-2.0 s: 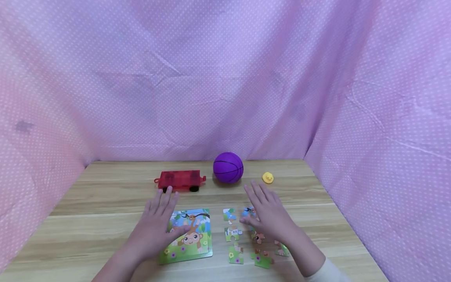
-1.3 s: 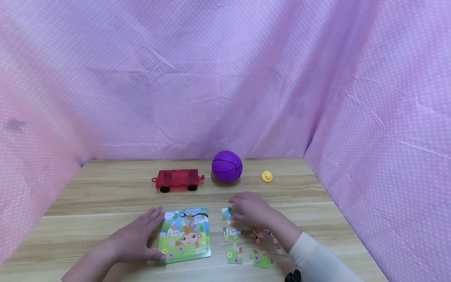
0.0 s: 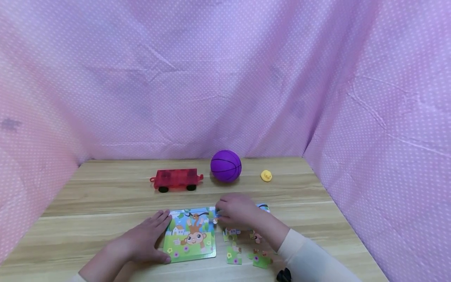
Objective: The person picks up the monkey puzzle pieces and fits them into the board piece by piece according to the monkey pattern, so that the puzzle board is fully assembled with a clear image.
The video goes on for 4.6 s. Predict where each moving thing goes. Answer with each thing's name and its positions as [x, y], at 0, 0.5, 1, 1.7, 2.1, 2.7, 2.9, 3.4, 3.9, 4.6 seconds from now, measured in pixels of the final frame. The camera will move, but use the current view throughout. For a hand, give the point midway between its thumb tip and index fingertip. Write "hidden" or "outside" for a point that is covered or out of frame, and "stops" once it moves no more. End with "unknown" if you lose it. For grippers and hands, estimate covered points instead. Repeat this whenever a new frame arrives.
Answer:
puzzle corner piece with sky and leaves: [214, 213] [199, 218] [192, 221] [176, 217] stops
puzzle piece with branch and monkey tail: [248, 211] [248, 211] [248, 211] [248, 211] [248, 211] [248, 211] [246, 211] [241, 209] [219, 211] [190, 215]
right hand: [215, 218] [202, 227] [194, 235] [173, 240] [188, 225] [248, 213] [250, 214] [247, 214] [223, 217] [194, 223]

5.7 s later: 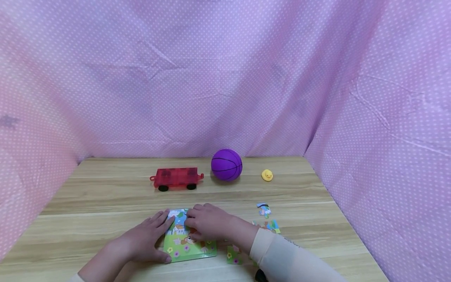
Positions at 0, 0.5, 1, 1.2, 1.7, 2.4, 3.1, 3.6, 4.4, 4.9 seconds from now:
puzzle corner piece with dark branch: [264, 209] [264, 209] [264, 209] [264, 209] [261, 207] [250, 207] [211, 213] [202, 215] stops
right hand: [185, 236] [188, 228] [233, 203] [246, 204] [257, 212] [246, 212] [206, 219] [198, 222] [197, 221] [196, 218]

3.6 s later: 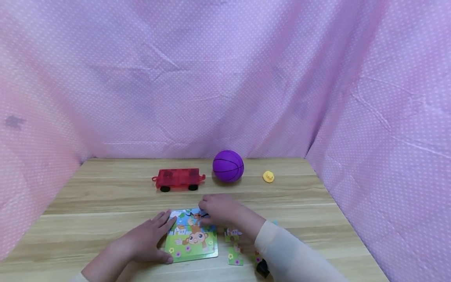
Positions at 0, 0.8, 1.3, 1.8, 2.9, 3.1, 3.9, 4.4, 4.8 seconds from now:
right hand: [199, 222] [199, 221] [198, 219] [199, 220] [200, 218] [200, 219] [198, 223] [220, 219] [233, 235]

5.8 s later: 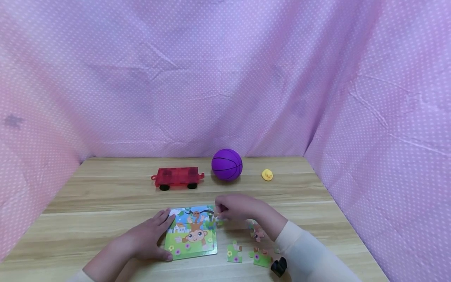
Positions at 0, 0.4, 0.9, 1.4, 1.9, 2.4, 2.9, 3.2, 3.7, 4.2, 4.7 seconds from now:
puzzle piece with white house: [216, 219] [195, 223] [183, 226] [177, 230] stops
green puzzle corner piece with flowers: [235, 252] [235, 252] [235, 252] [235, 252] [235, 252] [235, 252] [235, 252] [232, 251] [232, 252] [219, 239] [196, 239]
right hand: [217, 219] [195, 226] [180, 228] [180, 246] [179, 248] [187, 235] [229, 249] [229, 254] [229, 252] [218, 238] [193, 237]

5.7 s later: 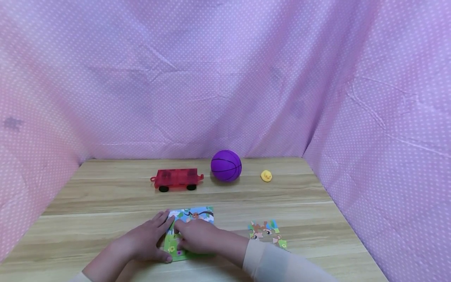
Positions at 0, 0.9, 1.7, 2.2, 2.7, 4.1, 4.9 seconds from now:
puzzle piece with monkey face: [257, 231] [257, 231] [257, 231] [256, 231] [255, 231] [221, 225] [195, 233]
right hand: [172, 245] [171, 246] [179, 258] [211, 232] [253, 235] [220, 226] [192, 234]

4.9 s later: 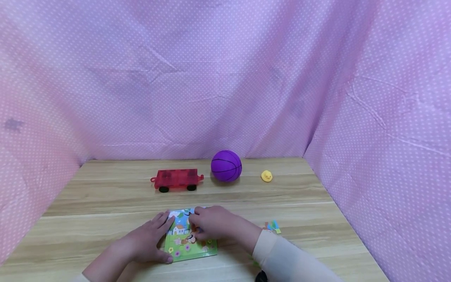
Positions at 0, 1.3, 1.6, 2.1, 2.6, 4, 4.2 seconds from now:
green puzzle piece with monkey chin: [261, 259] [261, 259] [261, 259] [261, 259] [258, 256] [237, 240] [232, 238]
right hand: [192, 234] [188, 245] [204, 233] [242, 244] [247, 252] [236, 243] [232, 243]

